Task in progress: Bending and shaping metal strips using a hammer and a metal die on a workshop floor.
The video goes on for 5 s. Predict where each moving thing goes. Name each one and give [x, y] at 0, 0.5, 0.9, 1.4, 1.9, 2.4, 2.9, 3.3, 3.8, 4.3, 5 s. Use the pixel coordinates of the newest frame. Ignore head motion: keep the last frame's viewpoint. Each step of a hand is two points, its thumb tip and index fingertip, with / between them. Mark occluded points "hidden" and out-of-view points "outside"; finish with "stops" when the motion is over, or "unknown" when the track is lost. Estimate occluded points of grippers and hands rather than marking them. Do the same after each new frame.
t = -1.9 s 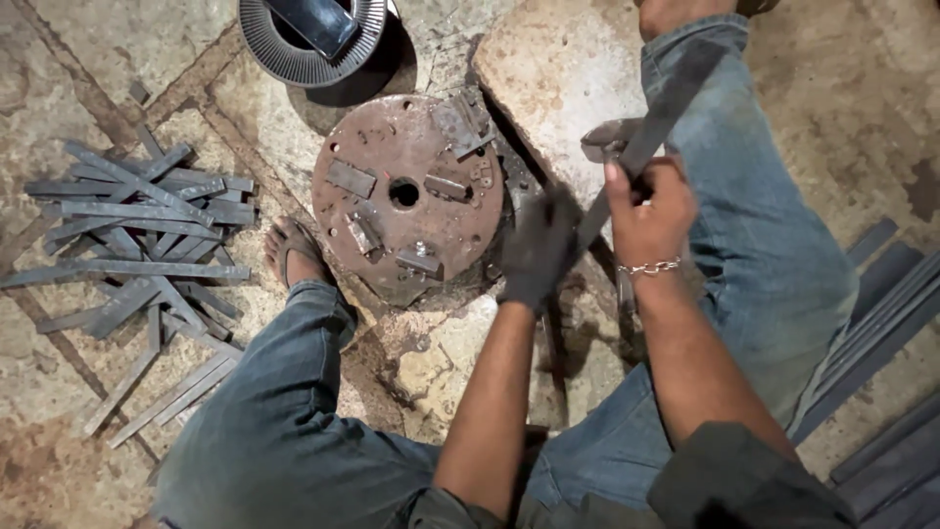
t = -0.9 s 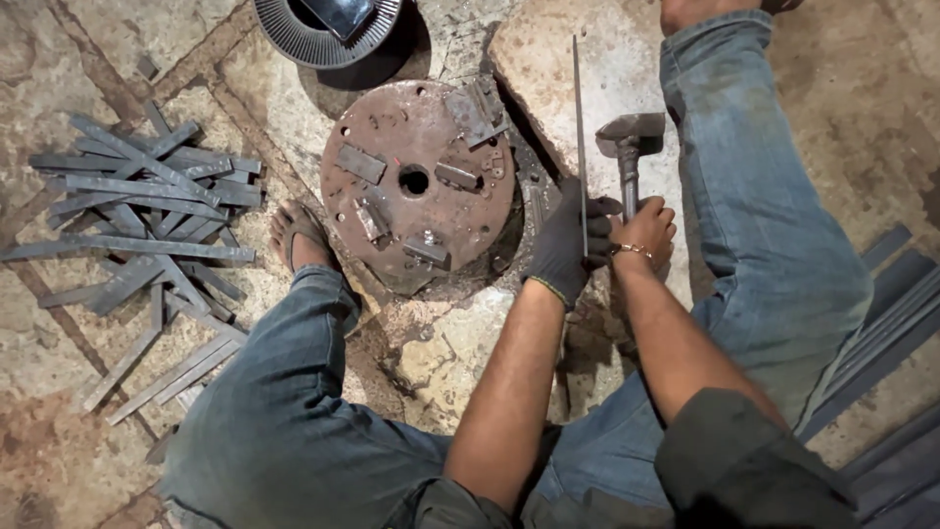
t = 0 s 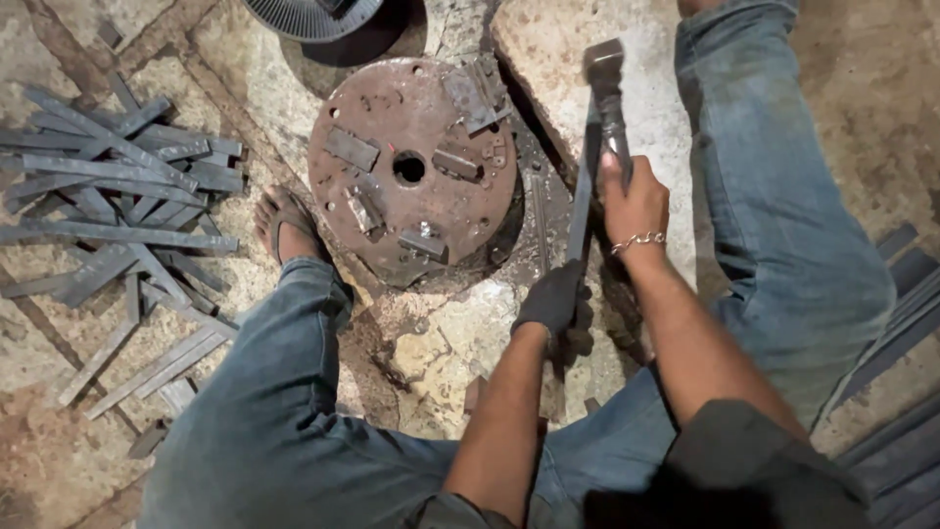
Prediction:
hammer: [613, 118] [623, 151] [624, 150] [618, 146] [653, 114] [657, 126] [604, 139] [595, 137] [624, 164] [622, 152] [613, 200]
flat grey metal strip: [586, 184] [574, 147] [583, 113] [568, 136] [594, 103] [598, 100] [581, 146] [578, 211] [580, 120] [592, 113] [569, 143]
left hand: [578, 264]/[581, 279] [555, 216]/[575, 240] [570, 166]/[609, 189] [546, 195]/[595, 211] [580, 201]/[589, 213] [585, 197]/[587, 191] [575, 256]/[576, 249] [583, 296]/[574, 322] [562, 209]/[580, 228] [594, 168]/[621, 189] [589, 256]/[593, 272]
right hand: [605, 157]/[621, 172] [611, 172]/[610, 203] [611, 171]/[598, 195] [608, 168]/[606, 202] [628, 172]/[636, 185] [633, 172]/[639, 185] [591, 175]/[608, 190] [588, 169]/[602, 185] [616, 194]/[640, 200] [617, 167]/[608, 173] [567, 204]/[567, 207]

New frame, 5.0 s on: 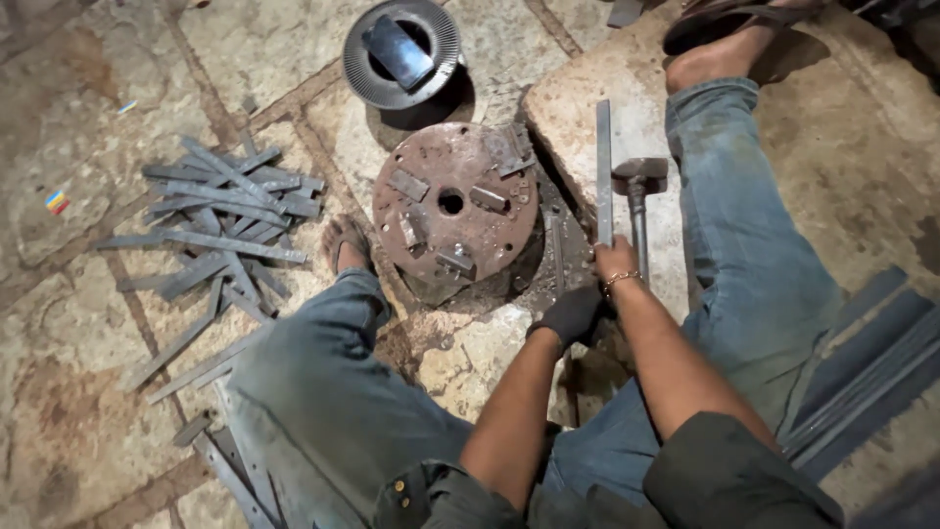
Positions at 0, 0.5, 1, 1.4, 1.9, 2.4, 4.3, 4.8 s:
flat grey metal strip: [604, 184] [607, 205] [407, 210] [237, 235] stops
long rusty metal bar: [560, 279] [560, 279] [560, 279] [560, 279] [559, 296] [558, 312] [542, 317] [553, 322]
left hand: [606, 284]/[610, 300] [588, 301]/[582, 312] [568, 270]/[568, 284] [528, 240]/[534, 257] [550, 306]/[537, 310] [572, 339]/[545, 337] [550, 342]/[540, 340] [555, 340]/[546, 338]
right hand: [594, 239]/[594, 242] [618, 260]/[637, 272] [446, 268]/[464, 259] [427, 308]/[435, 273] [560, 276]/[574, 261] [903, 307]/[929, 305] [855, 401]/[854, 412] [903, 264]/[892, 253]

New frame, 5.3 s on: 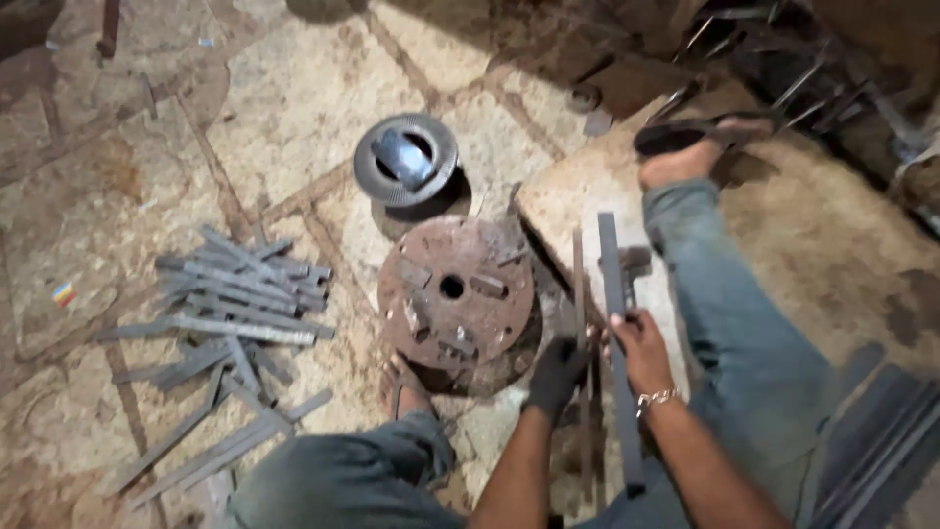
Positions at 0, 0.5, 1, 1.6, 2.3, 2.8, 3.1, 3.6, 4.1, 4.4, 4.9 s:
flat grey metal strip: [620, 350] [621, 353] [613, 344] [621, 344] [610, 342] [609, 346] [605, 332] [604, 334] [620, 307] [604, 299] [576, 283]
long rusty metal bar: [583, 360] [594, 312] [601, 307] [604, 321] [563, 345] [574, 342] [584, 312] [581, 308] [548, 364] [523, 374] [480, 398]
left hand: [588, 354]/[581, 351] [590, 303]/[589, 287] [596, 309]/[592, 296] [599, 324]/[595, 310] [585, 314]/[587, 304] [587, 320]/[585, 306] [581, 302]/[587, 300] [576, 302]/[582, 304] [570, 358]/[561, 357] [554, 380]/[548, 384] [505, 369]/[518, 387]
right hand: [617, 320]/[617, 321] [620, 331]/[620, 334] [613, 322]/[614, 327] [618, 323]/[622, 325] [606, 327]/[611, 322] [606, 330]/[610, 319] [603, 322]/[605, 313] [601, 324]/[601, 316] [615, 319]/[622, 309] [598, 319]/[604, 309] [567, 298]/[569, 291]

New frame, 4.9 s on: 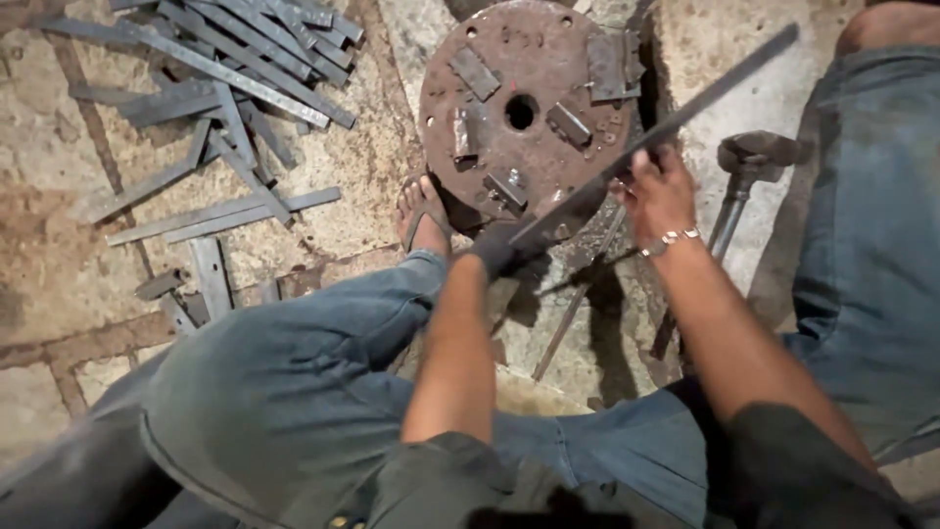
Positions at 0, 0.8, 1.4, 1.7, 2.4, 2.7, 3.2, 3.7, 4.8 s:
hammer: [730, 209] [730, 209] [706, 181] [579, 184] [587, 171] [558, 148] [577, 164] [560, 192] [556, 162]
flat grey metal strip: [654, 137] [575, 112] [572, 113] [567, 110] [571, 106] [577, 86] [572, 85] [564, 90] [558, 108]
left hand: [534, 222]/[541, 244] [518, 196]/[498, 198] [512, 189]/[497, 188] [512, 190]/[495, 194] [509, 186]/[496, 185] [502, 172]/[494, 169] [504, 171]/[494, 170] [501, 168]/[493, 175] [506, 186]/[500, 189]
right hand: [637, 154]/[642, 146] [669, 183]/[702, 168] [685, 204]/[702, 213] [583, 225]/[605, 227] [583, 229]/[606, 221] [581, 202]/[608, 184] [584, 212]/[597, 203] [563, 225]/[579, 208] [567, 219]/[591, 211]

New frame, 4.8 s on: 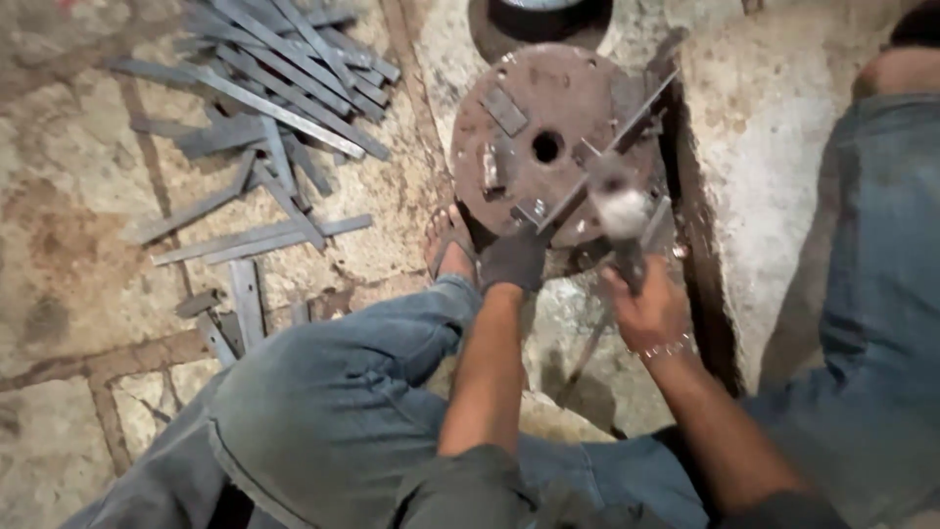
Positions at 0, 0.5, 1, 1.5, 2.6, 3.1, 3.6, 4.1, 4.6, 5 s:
hammer: [623, 228] [680, 196] [631, 198] [626, 215] [825, 261] stops
flat grey metal strip: [605, 153] [610, 145] [596, 147] [600, 150] [701, 199] [834, 253] [757, 304] [722, 275] [721, 273] [709, 265]
long rusty metal bar: [604, 323] [604, 323] [604, 323] [604, 323] [604, 323] [604, 323] [643, 280] [639, 318] [792, 262] [781, 269]
left hand: [548, 223]/[539, 224] [549, 226]/[537, 233] [537, 232]/[533, 227] [546, 222]/[531, 225] [759, 340]/[771, 300] [711, 204]/[725, 261] [627, 303]/[624, 305] [637, 315]/[622, 305] [721, 226]/[720, 196] [708, 224]/[706, 216]
right hand: [610, 264]/[633, 257] [639, 246]/[657, 254] [614, 237]/[637, 243] [610, 243]/[626, 243] [665, 215]/[687, 180] [861, 222]/[879, 215] [783, 274]/[785, 262] [741, 244]/[736, 242] [735, 247]/[729, 229] [721, 246]/[720, 224]

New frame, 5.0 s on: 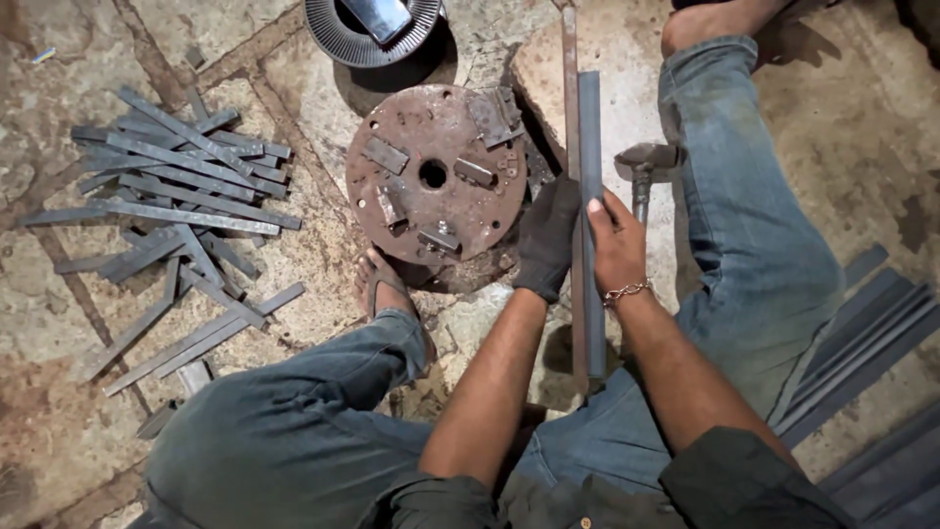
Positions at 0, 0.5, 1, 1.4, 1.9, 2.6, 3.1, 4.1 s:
flat grey metal strip: [592, 223] [599, 216] [598, 220] [601, 213] [601, 210] [602, 220] [604, 215] [608, 197]
left hand: [570, 189]/[574, 183] [575, 187]/[577, 180] [574, 193]/[572, 178] [584, 191]/[579, 170] [576, 194]/[579, 181] [569, 176]/[572, 162] [583, 187]/[580, 172] [591, 198]/[588, 180]
right hand: [592, 204]/[589, 186] [602, 198]/[596, 182] [599, 196]/[594, 179] [601, 195]/[596, 178] [606, 196]/[602, 178] [603, 196]/[607, 177] [605, 193]/[610, 172] [611, 191]/[613, 174]

